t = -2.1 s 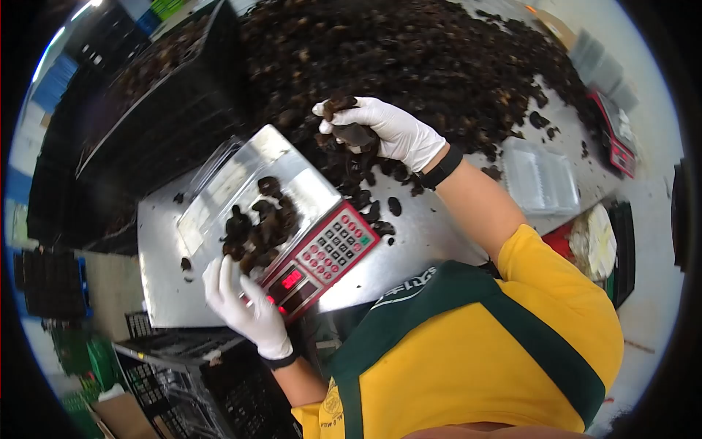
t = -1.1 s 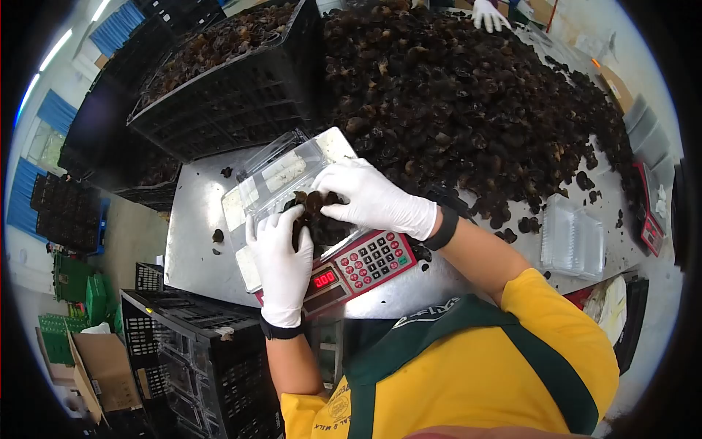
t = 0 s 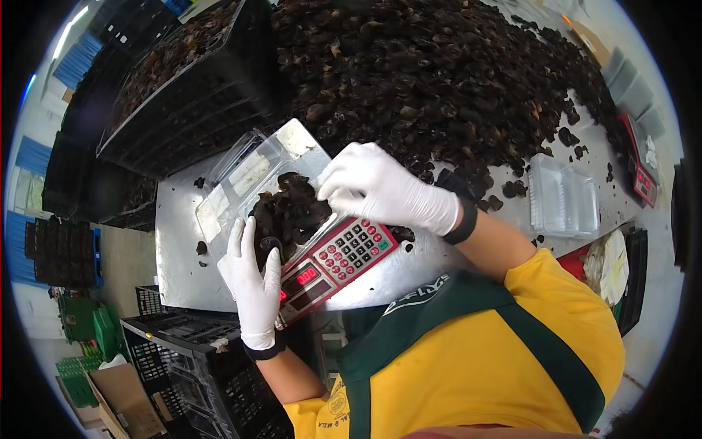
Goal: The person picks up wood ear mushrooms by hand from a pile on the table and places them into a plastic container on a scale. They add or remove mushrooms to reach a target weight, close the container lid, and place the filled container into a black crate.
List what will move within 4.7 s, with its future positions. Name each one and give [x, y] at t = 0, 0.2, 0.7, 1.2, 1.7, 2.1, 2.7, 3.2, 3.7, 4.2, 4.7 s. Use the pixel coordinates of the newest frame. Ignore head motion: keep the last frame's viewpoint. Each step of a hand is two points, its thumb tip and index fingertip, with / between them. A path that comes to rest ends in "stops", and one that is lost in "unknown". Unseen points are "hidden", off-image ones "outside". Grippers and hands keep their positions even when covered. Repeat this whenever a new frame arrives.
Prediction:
handful of wood ear mushrooms: hidden hidden hidden hidden hidden [436, 166] [347, 174] [336, 198] [275, 218] [281, 211] hidden
single wood ear mushroom: hidden hidden hidden hidden hidden hidden hidden hidden [312, 308] [347, 296] [441, 194]
left hand: [272, 253]/[247, 221] [277, 247]/[251, 215] [304, 225]/[295, 188] [293, 246]/[260, 210] [275, 293]/[240, 275] [270, 301]/[240, 285] [257, 309]/[239, 293] [346, 264]/[340, 257] [319, 308]/[312, 307] [354, 303]/[344, 299] [204, 315]/[198, 298]
right hand: [337, 197]/[329, 192] [321, 217]/[320, 207] [387, 140]/[381, 134] [392, 161]/[388, 156] [393, 220]/[384, 201] [432, 151]/[425, 157] [334, 165]/[328, 172] [319, 196]/[311, 194] [273, 227]/[246, 210] [354, 305]/[336, 284] [451, 192]/[434, 188]

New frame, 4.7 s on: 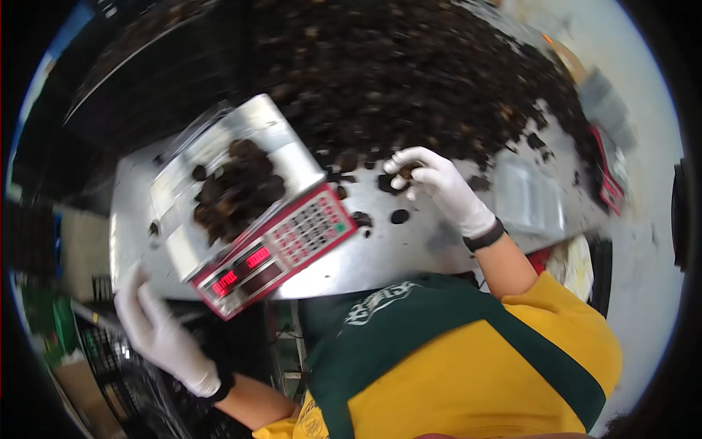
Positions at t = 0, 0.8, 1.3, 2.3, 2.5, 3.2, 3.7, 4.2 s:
small clump of wood ear mushrooms: [362, 221] [364, 219] [263, 144] [244, 154] stops
left hand: [146, 286]/[141, 266] [159, 229]/[153, 217] [133, 188]/[130, 177] [200, 169]/[200, 155] [201, 172]/[200, 158] [175, 169]/[161, 161] [144, 200]/[133, 170] [158, 214]/[120, 185]
right hand: [414, 171]/[397, 167] [371, 223]/[361, 209] [266, 154]/[263, 137] [370, 222]/[364, 221] [369, 221]/[364, 221] [370, 222]/[363, 221] [324, 187]/[293, 171] [227, 228]/[229, 216]

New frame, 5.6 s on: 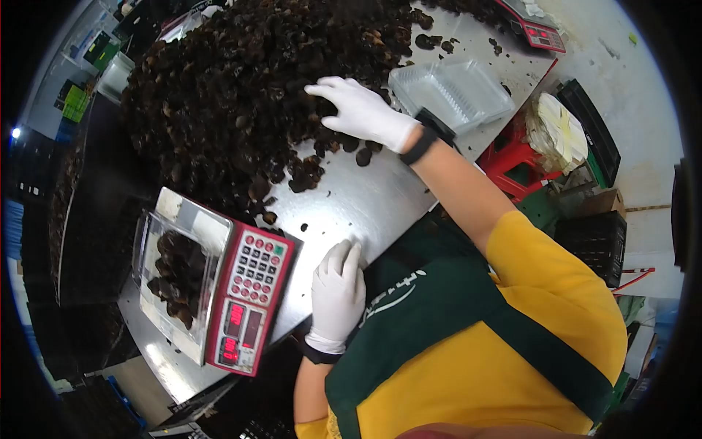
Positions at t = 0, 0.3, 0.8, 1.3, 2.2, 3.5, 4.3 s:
clear plastic clamshell container: [178, 269] [178, 269] [178, 269] [178, 269] [178, 269] [176, 280] [191, 278]
handful of wood ear mushrooms: [322, 108] [299, 87] [287, 124] [286, 155] [303, 202] [203, 209] [226, 230]
left hand: [356, 270]/[358, 245] [352, 269]/[351, 249] [352, 271]/[349, 250] [348, 270]/[346, 250] [165, 314]/[157, 312] [192, 346]/[170, 325] [212, 338]/[185, 326]
right hand: [330, 117]/[313, 90] [305, 90]/[294, 76] [297, 107]/[275, 124] [285, 143]/[279, 157] [297, 208]/[294, 218] [198, 228]/[192, 216] [227, 251]/[217, 242]

